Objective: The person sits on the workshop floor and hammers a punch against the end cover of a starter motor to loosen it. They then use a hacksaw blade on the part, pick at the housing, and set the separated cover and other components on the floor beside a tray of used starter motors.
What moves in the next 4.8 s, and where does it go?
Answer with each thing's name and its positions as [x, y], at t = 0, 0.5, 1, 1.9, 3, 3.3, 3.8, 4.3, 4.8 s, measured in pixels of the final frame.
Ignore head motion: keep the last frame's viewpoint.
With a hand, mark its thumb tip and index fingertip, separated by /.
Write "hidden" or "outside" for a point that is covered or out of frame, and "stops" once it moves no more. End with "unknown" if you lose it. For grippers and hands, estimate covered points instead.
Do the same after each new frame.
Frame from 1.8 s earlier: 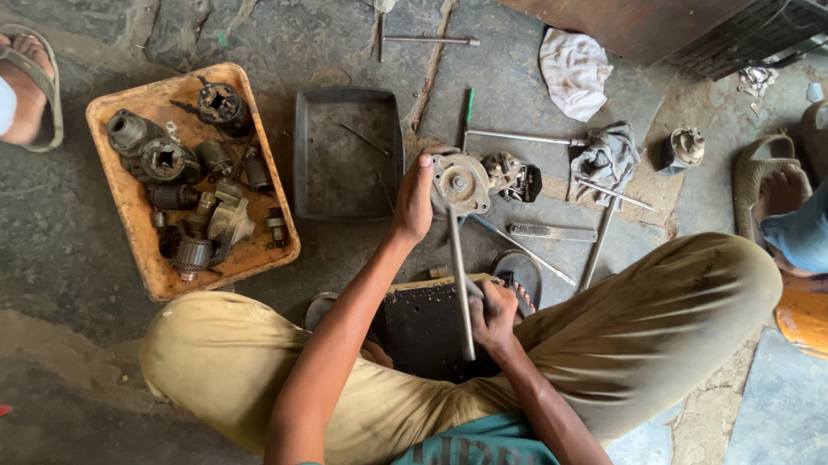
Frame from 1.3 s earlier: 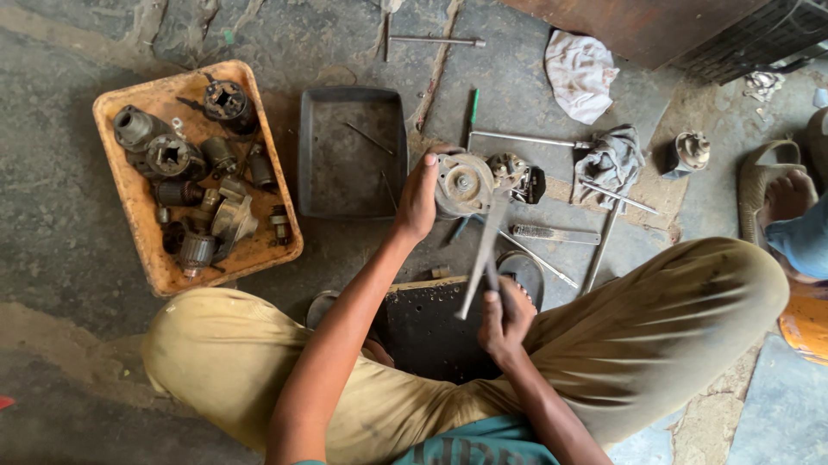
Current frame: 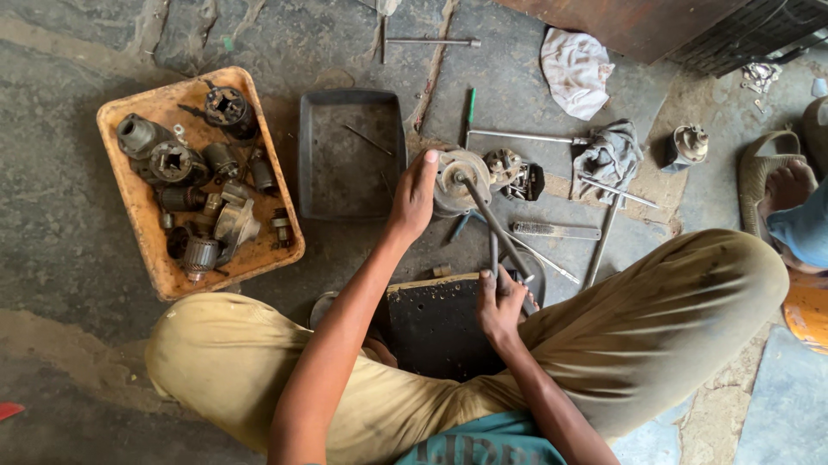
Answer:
steel T-handle socket wrench: [495, 239] [522, 254] [506, 237] [502, 235] [488, 243] [502, 250] [491, 248] [486, 241] [481, 263]

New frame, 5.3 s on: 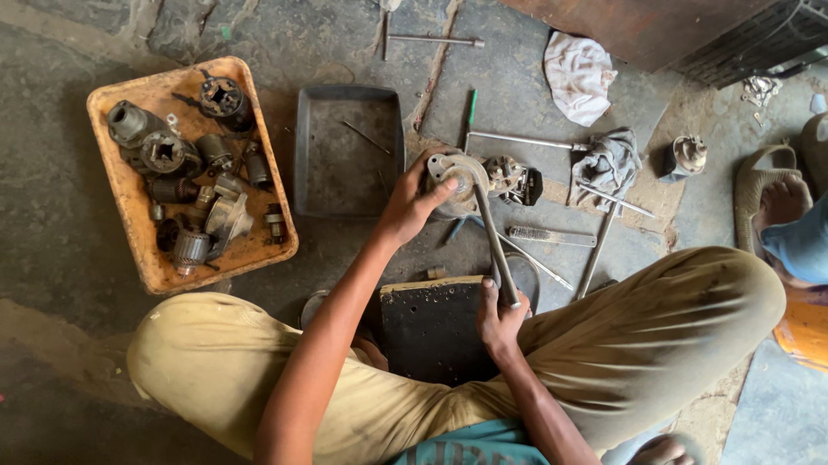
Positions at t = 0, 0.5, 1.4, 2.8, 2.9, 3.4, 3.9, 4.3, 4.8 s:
steel T-handle socket wrench: [495, 248] [486, 244] [485, 244] [524, 211] [526, 207] [534, 202] [535, 205] [529, 211] [510, 213]
silver open-ended spanner: hidden hidden hidden outside outside outside [431, 211] [457, 244] [451, 235]
left hand: [454, 182]/[454, 155] [454, 177]/[456, 159] [451, 173]/[455, 160] [359, 143]/[293, 111] [273, 220]/[200, 150] outside [430, 210]/[452, 185] [440, 231]/[458, 222] [444, 243]/[461, 224]
right hand: [488, 277]/[485, 291] [482, 276]/[477, 285] [485, 281]/[482, 293] [499, 260]/[492, 283] [500, 260]/[494, 283] [497, 256]/[496, 279] [500, 261]/[494, 280] [490, 267]/[489, 286] [477, 268]/[476, 284]

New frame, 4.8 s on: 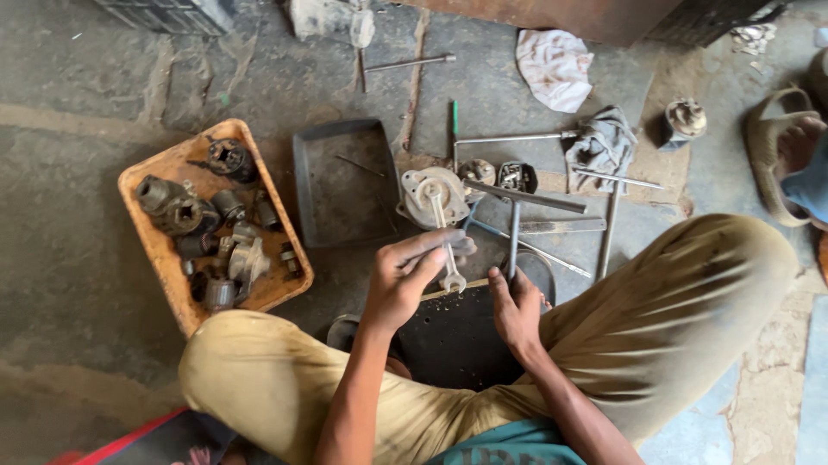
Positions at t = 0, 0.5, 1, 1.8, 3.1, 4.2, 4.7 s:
steel T-handle socket wrench: [516, 211] [509, 211] [567, 268] [536, 276] [505, 295] [529, 292] [516, 301]
silver open-ended spanner: [445, 242] [451, 257] [474, 269] [481, 264] [474, 251] stops
left hand: [444, 250]/[459, 229] [452, 262]/[458, 241] [480, 250]/[478, 239] [487, 250]/[486, 241] [464, 235]/[476, 225] [470, 236]/[478, 223] [472, 235]/[479, 224]
right hand: [493, 270]/[496, 287] [489, 269]/[493, 286] [549, 307]/[539, 299] [536, 307]/[535, 320] [519, 319]/[532, 331] [528, 315]/[518, 298] [519, 318]/[514, 301]

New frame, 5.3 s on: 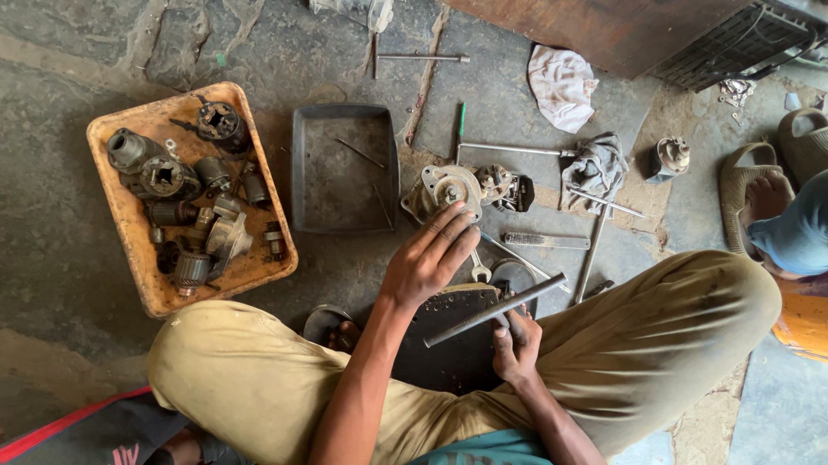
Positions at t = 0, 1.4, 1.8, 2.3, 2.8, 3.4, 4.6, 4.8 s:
steel T-handle socket wrench: [498, 311] [508, 311] [502, 307] [493, 288] [525, 297] [502, 303] stops

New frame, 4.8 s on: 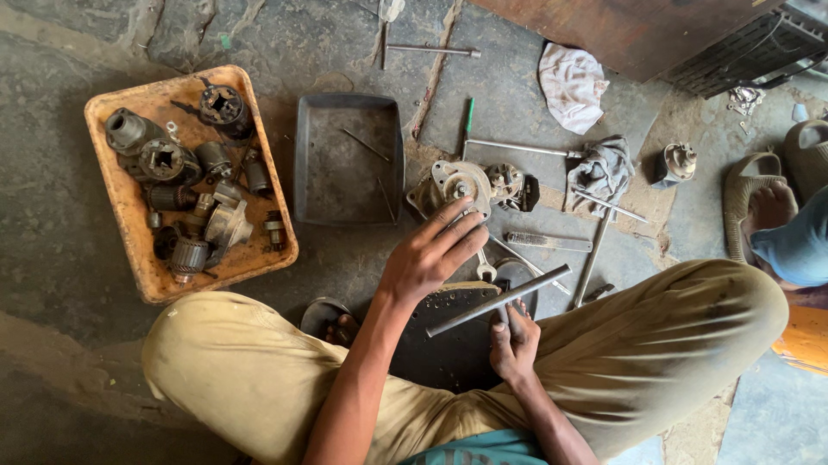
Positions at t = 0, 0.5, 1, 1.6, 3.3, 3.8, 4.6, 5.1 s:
steel T-handle socket wrench: [501, 304] [511, 327] [514, 328] [534, 273] hidden hidden hidden hidden
right hand: [497, 320]/[493, 305] [501, 320]/[502, 321] [500, 306]/[508, 319] [521, 299]/[508, 311] [431, 26]/outside [417, 38]/[422, 28] [479, 134]/[477, 124] [460, 299]/[442, 251]

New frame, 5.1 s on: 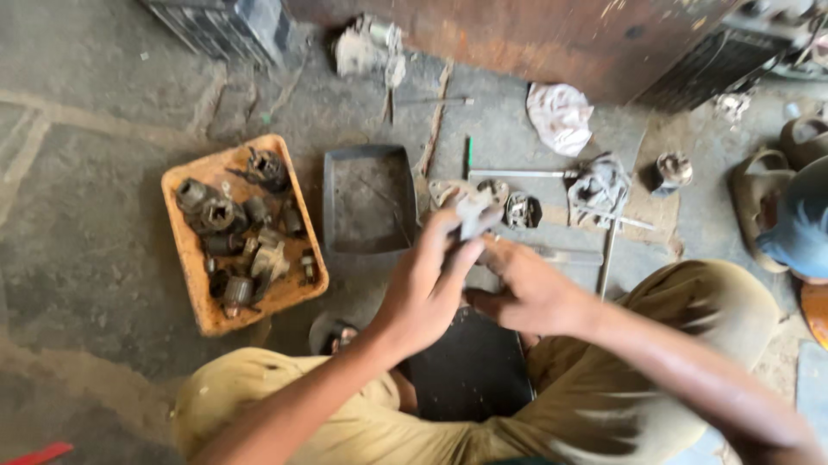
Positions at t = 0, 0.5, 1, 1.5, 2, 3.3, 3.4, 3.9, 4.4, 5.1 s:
silver open-ended spanner: hidden [513, 257] [498, 269] [499, 209] [503, 189] [571, 168] [560, 171] [558, 194] [562, 194] [550, 192]
left hand: [470, 248]/[464, 219] [450, 239]/[446, 180] [476, 242]/[453, 203] [482, 236]/[432, 189] [482, 239]/[433, 186] [474, 379]/[473, 371] [452, 361]/[456, 359] [457, 380]/[457, 384] [454, 375]/[451, 377] [435, 386]/[453, 379]
right hand: [469, 300]/[448, 258] [501, 264]/[492, 262] [487, 273]/[479, 278] [523, 230]/[524, 219] [526, 208]/[526, 215] [596, 182]/[585, 205] [586, 187]/[576, 211] [582, 214]/[574, 229] [591, 213]/[582, 225] [582, 209]/[574, 223]

